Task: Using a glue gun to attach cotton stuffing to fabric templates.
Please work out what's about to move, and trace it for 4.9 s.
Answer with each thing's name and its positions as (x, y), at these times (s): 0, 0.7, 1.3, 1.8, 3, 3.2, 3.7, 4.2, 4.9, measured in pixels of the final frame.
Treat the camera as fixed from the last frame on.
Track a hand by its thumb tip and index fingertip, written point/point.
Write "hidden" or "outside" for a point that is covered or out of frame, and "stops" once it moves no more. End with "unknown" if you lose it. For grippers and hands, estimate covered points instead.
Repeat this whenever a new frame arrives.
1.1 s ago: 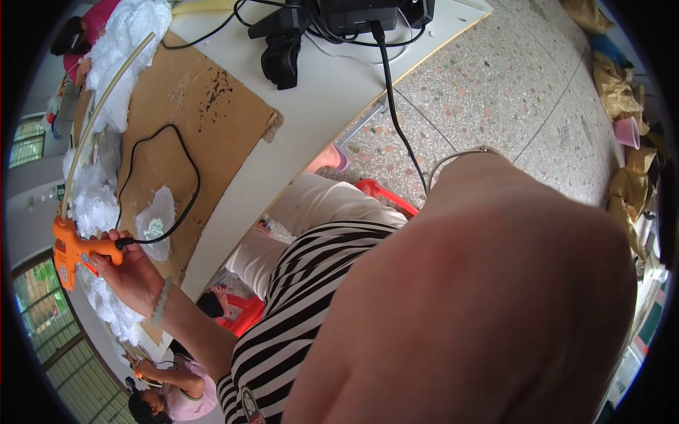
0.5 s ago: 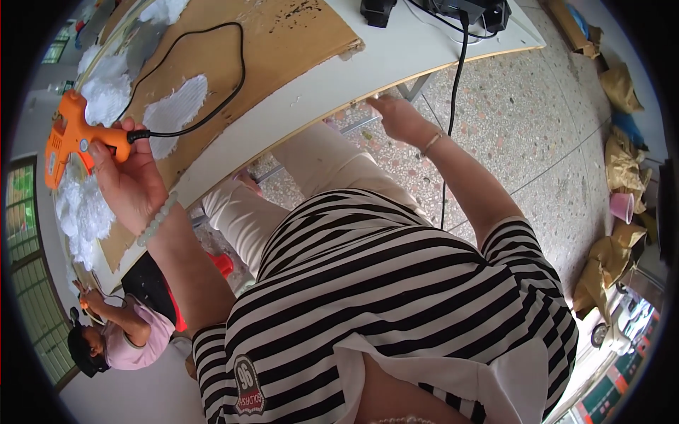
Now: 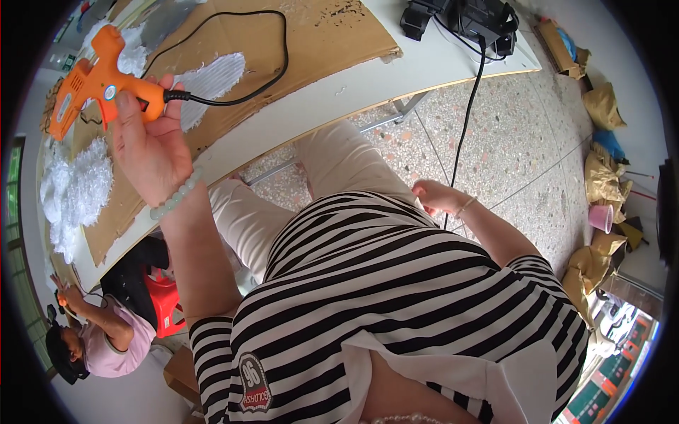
orange glue gun: (103, 85) (108, 71) (106, 77) (156, 69) (167, 93) stops
white tissue: hidden hidden hidden hidden (220, 87) (227, 102) (202, 110) (222, 125) (217, 134)
left hand: (118, 99)/(132, 79) (130, 81)/(143, 63) (127, 80)/(139, 67) (162, 82)/(173, 80) (214, 105)/(216, 83) (216, 120)/(227, 101) (178, 131)/(190, 109) (244, 160)/(213, 115) (246, 156)/(229, 132)
right hand: (413, 198)/(410, 198) (416, 193)/(414, 189) (407, 174)/(399, 172) (406, 189)/(403, 190) (245, 82)/(231, 69) (255, 74)/(229, 86) (241, 118)/(231, 95) (232, 86)/(226, 74) (222, 136)/(184, 97)

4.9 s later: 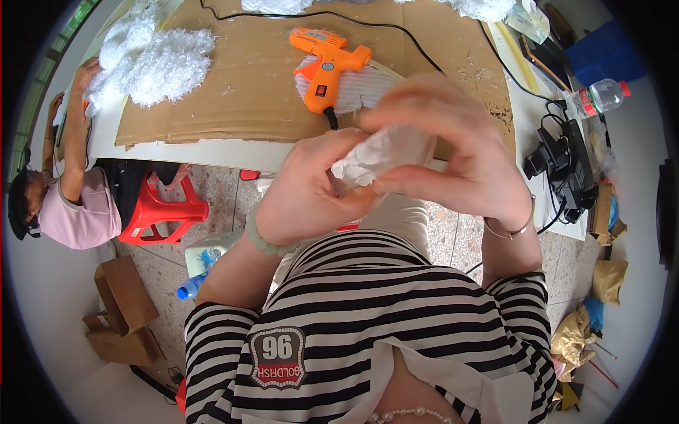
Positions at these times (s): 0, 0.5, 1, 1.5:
white tissue: (380, 157) (400, 143) (386, 156) (496, 136)
small crumpled tissue piece: hidden hidden (324, 146) (259, 138)
left hand: (378, 188)/(377, 155) (336, 153)/(341, 101) (353, 164)/(345, 114) (276, 142)/(265, 107)
right hand: (400, 174)/(392, 108) (449, 86)/(435, 79) (409, 137)/(394, 119) (600, 163)/(576, 117)

